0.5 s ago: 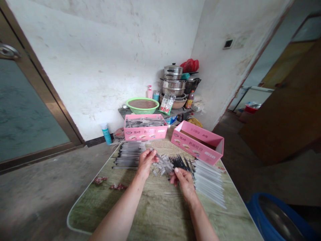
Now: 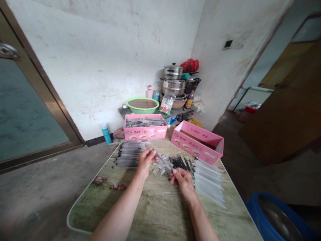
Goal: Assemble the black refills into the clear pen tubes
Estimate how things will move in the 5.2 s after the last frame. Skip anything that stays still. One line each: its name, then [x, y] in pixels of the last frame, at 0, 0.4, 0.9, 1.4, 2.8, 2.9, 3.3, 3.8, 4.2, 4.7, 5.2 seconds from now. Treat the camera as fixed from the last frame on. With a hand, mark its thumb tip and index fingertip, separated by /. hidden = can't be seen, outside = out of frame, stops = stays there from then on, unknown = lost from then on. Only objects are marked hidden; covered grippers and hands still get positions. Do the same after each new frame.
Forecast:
clear pen tube: [163, 163] [163, 162] [162, 162] [151, 154] [151, 154] [154, 155] [167, 162] [168, 164] [167, 163] [164, 164] [164, 164]
left hand: [157, 151]/[156, 152] [157, 151]/[156, 152] [157, 151]/[156, 152] [152, 149]/[151, 151] [152, 149]/[152, 149] [156, 151]/[155, 150] [161, 154]/[163, 155] [160, 153]/[162, 155] [160, 153]/[161, 155] [159, 153]/[160, 154] [158, 151]/[158, 154]
right hand: [174, 169]/[171, 177] [174, 169]/[171, 177] [171, 172]/[174, 176] [182, 166]/[181, 172] [190, 171]/[190, 174] [189, 169]/[189, 171] [178, 168]/[174, 177] [177, 170]/[171, 178] [174, 172]/[170, 180] [174, 169]/[168, 177] [172, 170]/[169, 179]

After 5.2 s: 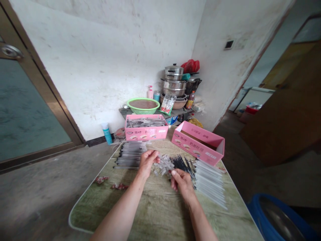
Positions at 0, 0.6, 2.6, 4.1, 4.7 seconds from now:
clear pen tube: [165, 165] [164, 165] [209, 169] hidden hidden
clear pen tube: hidden hidden hidden [143, 150] [153, 153]
left hand: [159, 152]/[159, 154] [159, 152]/[158, 154] [163, 162]/[169, 158] [151, 149]/[153, 148] [146, 146]/[145, 145]
right hand: [173, 170]/[170, 179] [169, 173]/[168, 176] [211, 171]/[209, 166] [196, 167]/[196, 162] [175, 169]/[170, 172]

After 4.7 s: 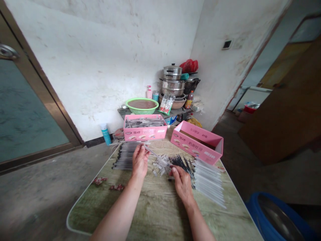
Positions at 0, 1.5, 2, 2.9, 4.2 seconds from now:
clear pen tube: [152, 153] [154, 156] [165, 163] stops
left hand: [144, 146]/[144, 145] [155, 151]/[153, 153] [157, 152]/[157, 154] [164, 158]/[166, 157] [162, 154]/[160, 158]
right hand: [174, 169]/[169, 172] [185, 170]/[185, 170] [173, 170]/[170, 173] [182, 167]/[176, 175] [171, 172]/[169, 175]

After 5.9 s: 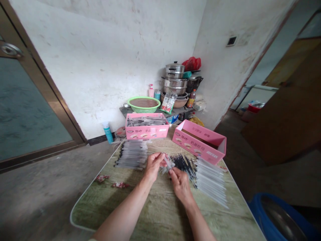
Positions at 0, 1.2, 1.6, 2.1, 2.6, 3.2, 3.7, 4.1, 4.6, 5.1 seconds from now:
clear pen tube: [169, 165] [208, 166] hidden hidden hidden hidden hidden hidden hidden hidden
clear pen tube: hidden hidden hidden hidden hidden [142, 152] [139, 143] [157, 153] [170, 160] [169, 161]
left hand: [165, 153]/[167, 156] [162, 161]/[168, 157] [153, 155]/[158, 150] [146, 159]/[149, 157] [146, 157]/[150, 155] [148, 153]/[152, 152] [140, 144]/[141, 139] [152, 147]/[152, 144] [164, 154]/[166, 154] [164, 153]/[164, 155]
right hand: [170, 171]/[169, 178] [208, 170]/[206, 167] [204, 168]/[203, 165] [202, 167]/[200, 164] [200, 167]/[199, 164] [199, 167]/[199, 164] [183, 168]/[182, 164] [182, 166]/[174, 171] [183, 165]/[178, 177] [180, 167]/[177, 177]

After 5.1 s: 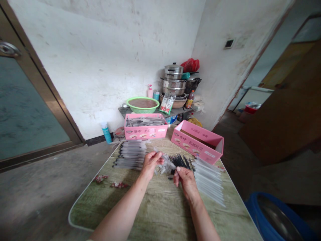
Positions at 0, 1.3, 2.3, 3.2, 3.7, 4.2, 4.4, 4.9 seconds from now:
clear pen tube: [168, 161] [166, 162] [167, 162] [157, 157] [167, 160] [166, 162] [166, 163] [163, 160]
left hand: [163, 153]/[163, 155] [162, 152]/[162, 155] [162, 152]/[162, 155] [157, 150]/[158, 152] [165, 155]/[166, 155] [159, 151]/[160, 152] [159, 150]/[160, 153] [156, 149]/[157, 150]

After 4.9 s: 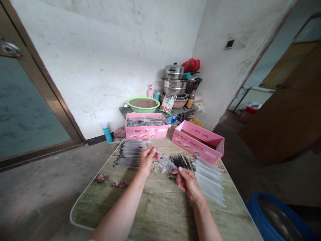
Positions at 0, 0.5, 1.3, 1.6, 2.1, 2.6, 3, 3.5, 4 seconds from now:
clear pen tube: [164, 160] [145, 150] [168, 165] [169, 164] [174, 164] [207, 166] [206, 166] hidden hidden
left hand: [157, 149]/[158, 150] [146, 145]/[147, 146] [166, 154]/[165, 160] [166, 155]/[167, 158] [158, 150]/[159, 153] [164, 159]/[168, 154] [166, 164]/[169, 158] [163, 160]/[167, 153] [146, 157]/[149, 157]
right hand: [179, 167]/[173, 174] [188, 167]/[189, 172] [171, 171]/[170, 177] [173, 168]/[166, 176] [176, 169]/[175, 167] [210, 168]/[209, 167] [207, 169]/[205, 167] [206, 169]/[205, 164] [201, 167]/[201, 163]

